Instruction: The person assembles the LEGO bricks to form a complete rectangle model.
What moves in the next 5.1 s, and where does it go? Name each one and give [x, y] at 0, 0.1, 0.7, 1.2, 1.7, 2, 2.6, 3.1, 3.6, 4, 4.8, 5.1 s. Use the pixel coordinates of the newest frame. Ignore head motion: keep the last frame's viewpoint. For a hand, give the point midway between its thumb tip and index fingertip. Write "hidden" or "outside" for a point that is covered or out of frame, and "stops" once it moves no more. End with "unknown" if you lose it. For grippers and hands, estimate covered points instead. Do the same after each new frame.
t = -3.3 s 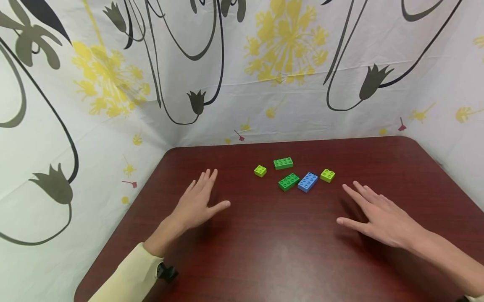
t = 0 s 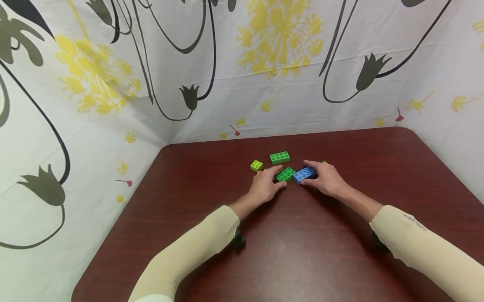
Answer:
dark green 2x4 LEGO brick: [285, 174] [285, 175] [284, 175] [277, 175] [272, 180] [268, 185] [265, 194] [266, 198] [269, 201] [272, 202] stops
blue 2x4 LEGO brick: [304, 175] [304, 176] [301, 179] [296, 184] [298, 188] [300, 192] [301, 197] [300, 199] [298, 202] stops
left hand: [289, 173] [289, 174] [288, 174] [279, 174] [274, 180] [271, 185] [267, 193] [267, 197] [271, 200] [273, 201] stops
right hand: [307, 170] [307, 171] [307, 175] [305, 182] [307, 186] [308, 189] [310, 194] [309, 198] [307, 201] stops

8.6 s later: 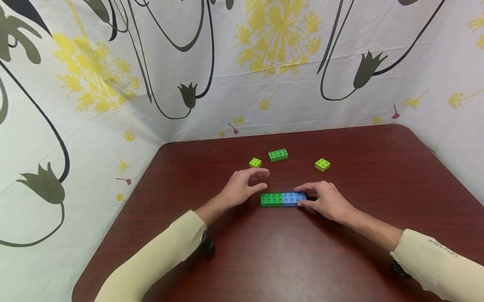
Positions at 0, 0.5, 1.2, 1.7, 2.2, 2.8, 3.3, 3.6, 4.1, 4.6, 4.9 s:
light green 2x4 LEGO brick: [278, 154] [278, 154] [278, 154] [278, 154] [278, 154] [275, 150] [279, 153] [283, 162] [282, 176] [282, 186] [282, 191]
left hand: [273, 179] [273, 157] [273, 150] [275, 152] [277, 153] [274, 149] [278, 153] [281, 162] [280, 176] [279, 186] [279, 191]

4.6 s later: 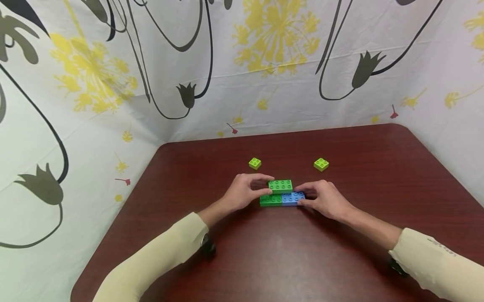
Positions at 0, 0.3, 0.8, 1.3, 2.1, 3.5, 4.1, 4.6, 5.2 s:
left hand: [278, 186] [278, 190] [279, 193] stops

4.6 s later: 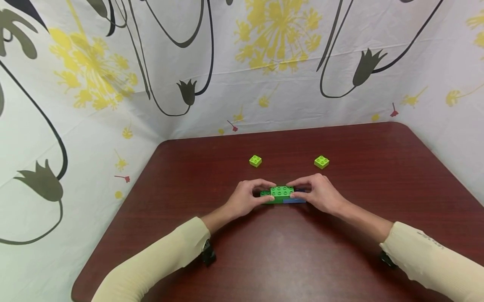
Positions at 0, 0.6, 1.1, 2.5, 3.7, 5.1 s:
left hand: [280, 193] [280, 193] [280, 193] [281, 193] [280, 192] [252, 146]

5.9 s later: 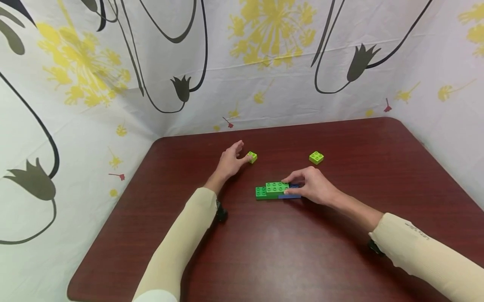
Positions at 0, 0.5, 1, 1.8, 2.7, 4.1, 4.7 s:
lime 2x2 LEGO brick: [253, 157] [251, 157] [251, 157] [255, 166] [258, 181] [260, 189] [260, 189]
left hand: [251, 148] [255, 153] [256, 154] [261, 165] [264, 181] [266, 188] [266, 189]

